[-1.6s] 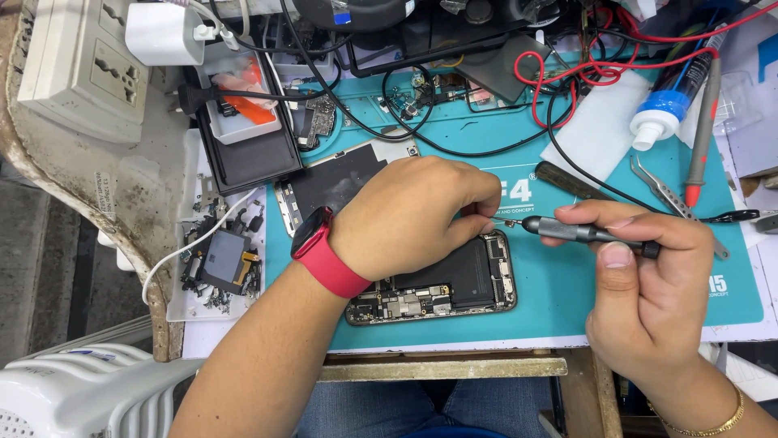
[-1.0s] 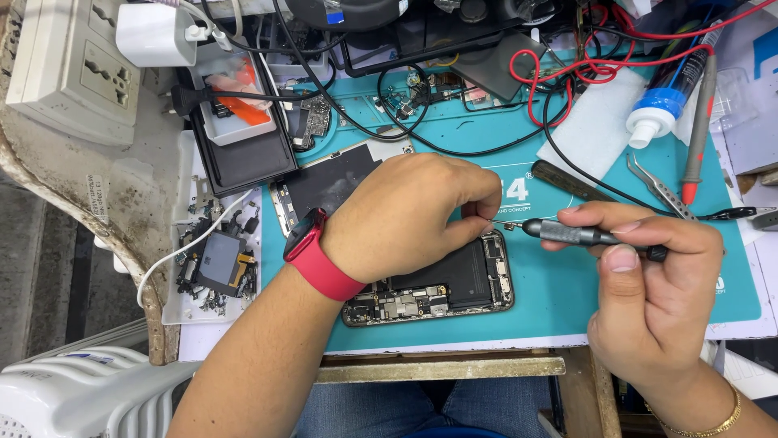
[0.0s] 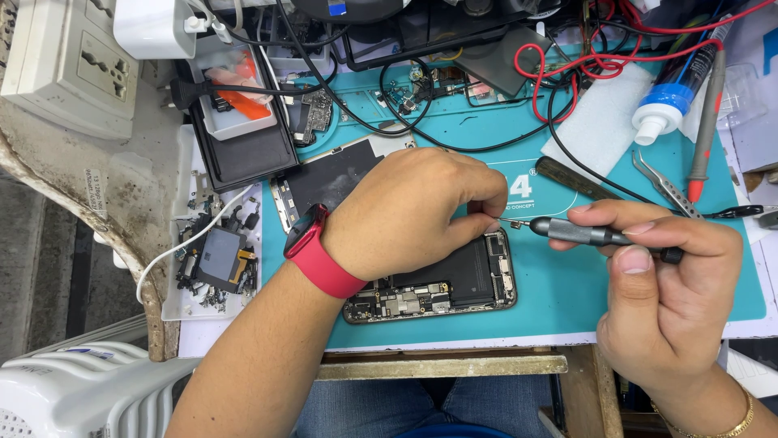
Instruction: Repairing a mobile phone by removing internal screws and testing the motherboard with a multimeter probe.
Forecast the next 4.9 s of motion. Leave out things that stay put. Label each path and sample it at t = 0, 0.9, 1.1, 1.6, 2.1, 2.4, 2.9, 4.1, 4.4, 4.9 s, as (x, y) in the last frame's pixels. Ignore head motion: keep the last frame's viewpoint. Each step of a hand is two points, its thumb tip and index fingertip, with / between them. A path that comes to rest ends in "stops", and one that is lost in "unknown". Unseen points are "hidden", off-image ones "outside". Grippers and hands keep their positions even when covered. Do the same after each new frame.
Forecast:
gray and black precision screwdriver: (597, 236) (589, 284) (581, 285) (563, 293) (564, 287) (562, 286) (558, 289) (611, 255) (596, 237) (551, 226)
left hand: (489, 220)/(479, 222) (476, 242)/(477, 208) (475, 242)/(479, 210) (460, 156)/(484, 114) (341, 44)/outside (346, 46)/outside (354, 48)/(308, 2) (444, 178)/(467, 169) (439, 164)/(462, 159) (438, 128)/(460, 109)
right hand: (630, 254)/(647, 236) (613, 290)/(625, 245) (604, 289)/(610, 245) (581, 302)/(569, 261) (567, 314)/(572, 255) (568, 310)/(573, 249) (573, 306)/(558, 262) (612, 263)/(652, 237) (618, 251)/(641, 248) (578, 253)/(572, 254)

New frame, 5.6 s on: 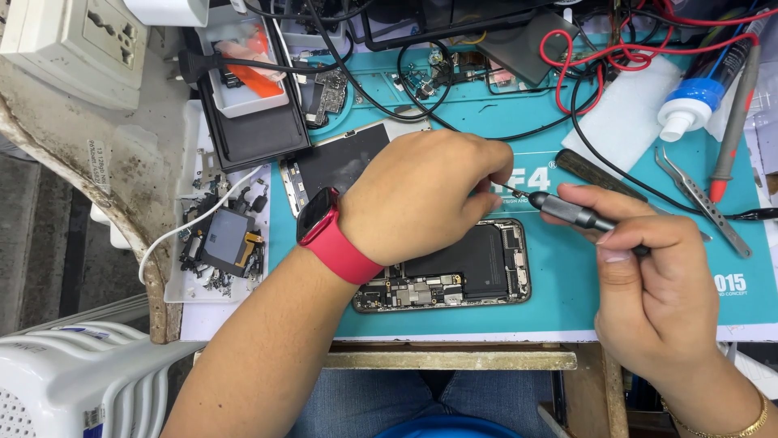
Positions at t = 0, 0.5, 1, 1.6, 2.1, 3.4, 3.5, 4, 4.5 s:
gray and black precision screwdriver: (581, 217) (594, 224) (599, 226) (615, 262) (603, 267) (581, 275) (585, 268) stops
left hand: (493, 199)/(488, 186) (496, 193)/(483, 198) (496, 189)/(484, 197) (480, 177)/(470, 176) (472, 106)/(480, 87) (472, 94)/(471, 72) (472, 95)/(470, 73) (474, 95)/(472, 71) (444, 108)/(468, 82)
right hand: (612, 246)/(612, 246) (624, 256)/(632, 259) (634, 256)/(642, 259) (646, 267)/(664, 226) (628, 273)/(637, 232) (582, 297)/(592, 251) (585, 297)/(603, 238) (589, 294)/(604, 231) (592, 291)/(604, 229)

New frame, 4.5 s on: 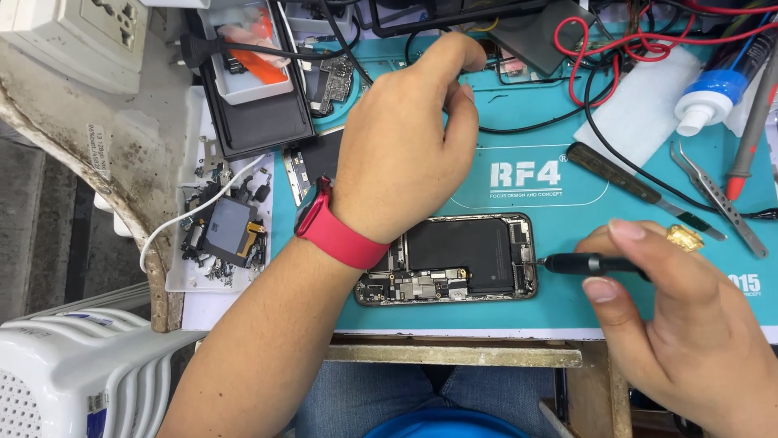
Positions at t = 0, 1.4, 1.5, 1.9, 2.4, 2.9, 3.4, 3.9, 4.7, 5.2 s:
gray and black precision screwdriver: (593, 264) (636, 223) (638, 222) (621, 208) (584, 205) (589, 207) (588, 206) (625, 209) (630, 214) (628, 216)
left hand: (451, 97)/(478, 69) (453, 137)/(481, 113) (456, 140)/(484, 118) (471, 134)/(497, 116) (485, 131)/(518, 113) (480, 158)/(498, 154) (465, 141)/(492, 139) (508, 185)/(514, 174) (508, 182)/(509, 185) (507, 184)/(507, 188)
right hand: (599, 287)/(615, 224) (665, 238)/(693, 229) (664, 238)/(693, 229) (652, 232)/(674, 224) (618, 234)/(615, 231) (623, 239)/(622, 236) (621, 234)/(621, 234) (668, 232)/(676, 221) (678, 236)/(683, 229) (674, 236)/(680, 229)

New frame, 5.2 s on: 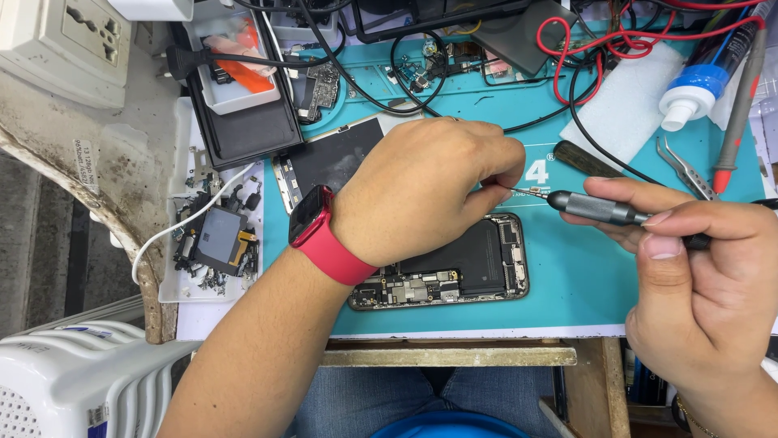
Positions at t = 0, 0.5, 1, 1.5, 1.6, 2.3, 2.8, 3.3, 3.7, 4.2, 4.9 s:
gray and black precision screwdriver: (614, 213) (613, 214) (604, 248) (586, 250) (586, 251) (583, 253) (586, 251) (581, 254) (586, 251) (580, 256) (632, 230)
left hand: (495, 185)/(495, 189) (495, 204)/(499, 179) (475, 155)/(471, 151) (468, 111)/(474, 89) (471, 113)/(477, 91) (475, 119)/(479, 96) (475, 120)/(478, 98) (477, 120)/(480, 98) (476, 120)/(480, 97) (478, 119)/(478, 98) (527, 217)/(558, 189)
right hand: (660, 232)/(665, 225) (663, 234)/(664, 220) (632, 255)/(647, 223) (579, 270)/(616, 220) (575, 270)/(614, 221) (581, 278)/(608, 225) (584, 278)/(616, 221) (579, 285)/(604, 227) (586, 282)/(618, 215) (583, 281)/(598, 230) (644, 248)/(691, 231)

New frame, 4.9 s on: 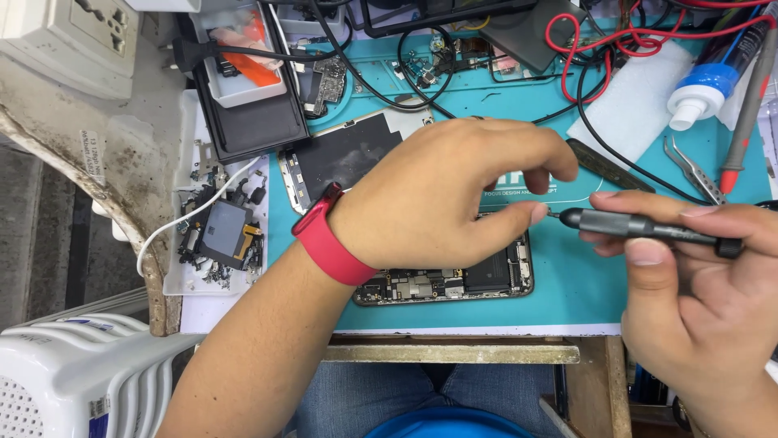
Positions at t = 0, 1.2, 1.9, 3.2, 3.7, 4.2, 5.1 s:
gray and black precision screwdriver: (637, 226) (564, 144) (627, 175) (620, 179) (624, 183) stops
left hand: (532, 213)/(563, 185) (450, 80)/(467, 64) (439, 137)/(460, 143) (418, 131)/(447, 131) (481, 153)/(485, 154) (476, 148)/(478, 159) (518, 198)/(499, 191)
right hand: (648, 245)/(696, 228) (590, 147)/(615, 139) (650, 175)/(684, 176) (638, 179)/(670, 177) (646, 182)/(678, 180) (649, 185)/(681, 179) (658, 189)/(684, 176)

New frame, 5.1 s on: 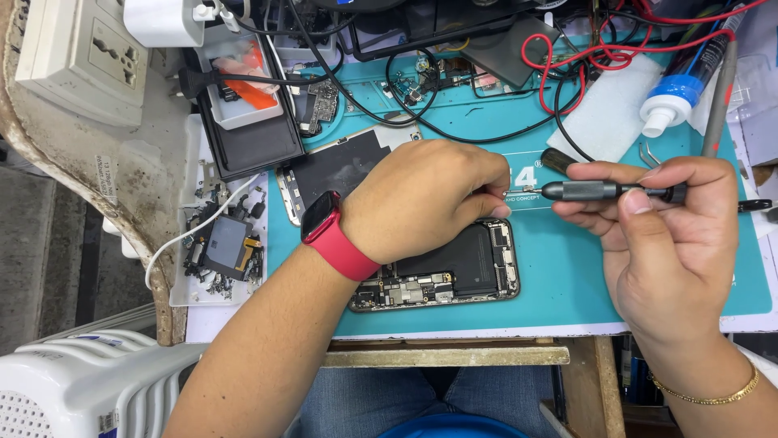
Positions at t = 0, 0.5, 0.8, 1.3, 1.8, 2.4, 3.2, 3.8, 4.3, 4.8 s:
gray and black precision screwdriver: (603, 191) (602, 191) (601, 191) (600, 191) (600, 192) (599, 192) (599, 193) (598, 194) (622, 199) (585, 226)
left hand: (504, 207)/(486, 201) (501, 190)/(475, 197) (501, 191)/(475, 195) (499, 192)/(475, 197) (497, 195)/(476, 198) (497, 194)/(474, 198) (495, 194)/(475, 197) (498, 199)/(476, 200) (486, 187)/(464, 189) (419, 49)/(414, 94)
right hand: (632, 195)/(655, 183) (631, 195)/(654, 183) (629, 193)/(651, 183) (626, 195)/(651, 185) (625, 194)/(650, 184) (627, 194)/(650, 185) (626, 196)/(649, 186) (625, 196)/(649, 185) (650, 199)/(684, 173) (603, 234)/(632, 199)

